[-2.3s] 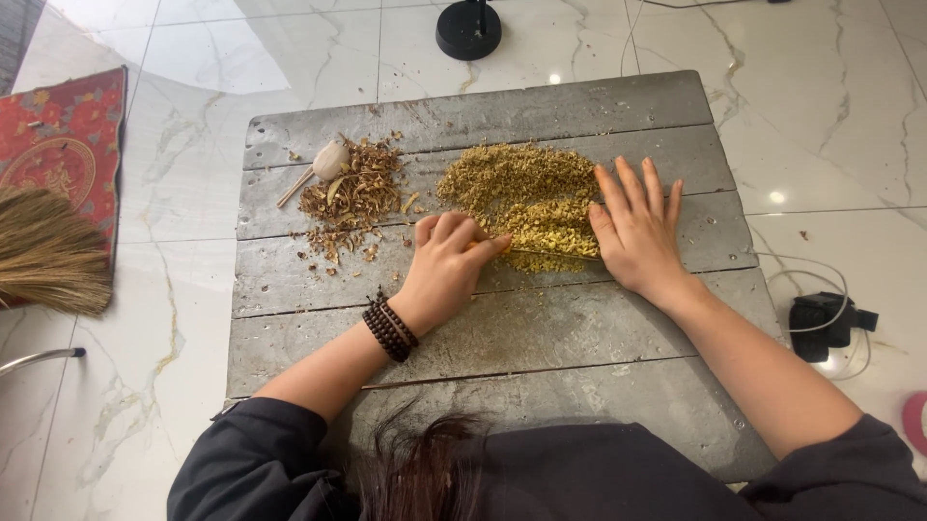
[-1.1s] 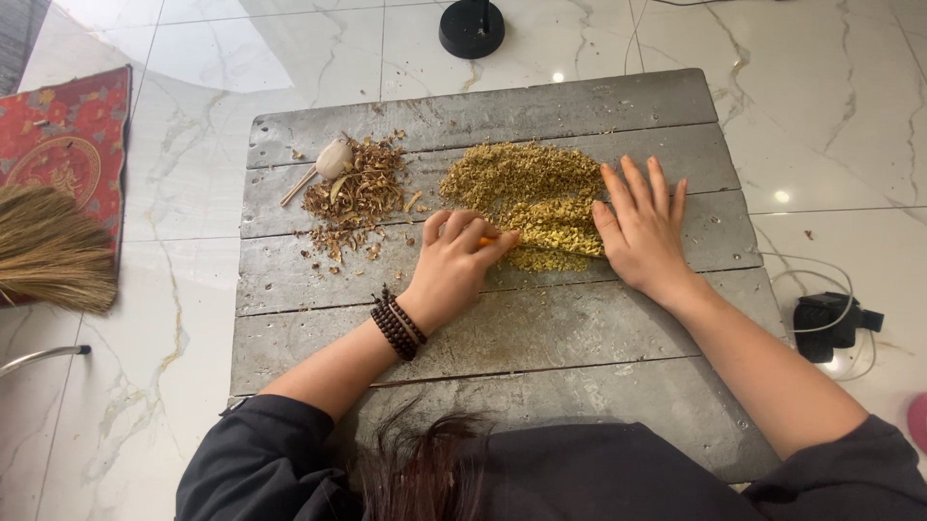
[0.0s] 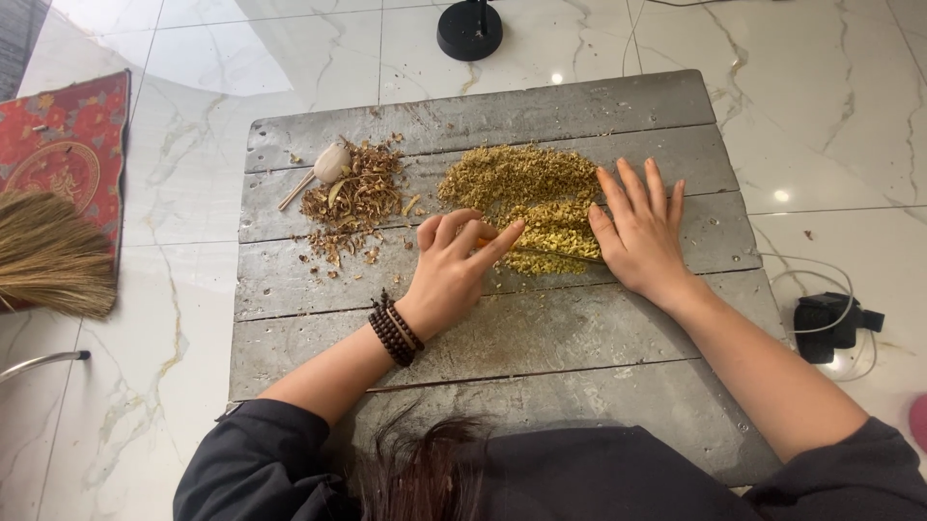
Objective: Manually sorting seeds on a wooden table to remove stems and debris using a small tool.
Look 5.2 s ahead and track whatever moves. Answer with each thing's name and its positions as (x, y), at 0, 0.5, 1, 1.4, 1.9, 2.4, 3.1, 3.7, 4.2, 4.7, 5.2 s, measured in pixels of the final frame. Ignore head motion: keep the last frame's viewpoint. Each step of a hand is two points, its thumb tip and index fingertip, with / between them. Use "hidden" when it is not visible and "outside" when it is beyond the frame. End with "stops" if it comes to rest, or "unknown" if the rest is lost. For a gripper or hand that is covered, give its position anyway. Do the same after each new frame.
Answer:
left hand: (489, 243)/(522, 228) (499, 250)/(513, 246) (497, 249)/(515, 246) (495, 250)/(511, 246) (495, 246)/(513, 243) (493, 249)/(510, 243) (499, 250)/(512, 242) (499, 249)/(506, 249) stops

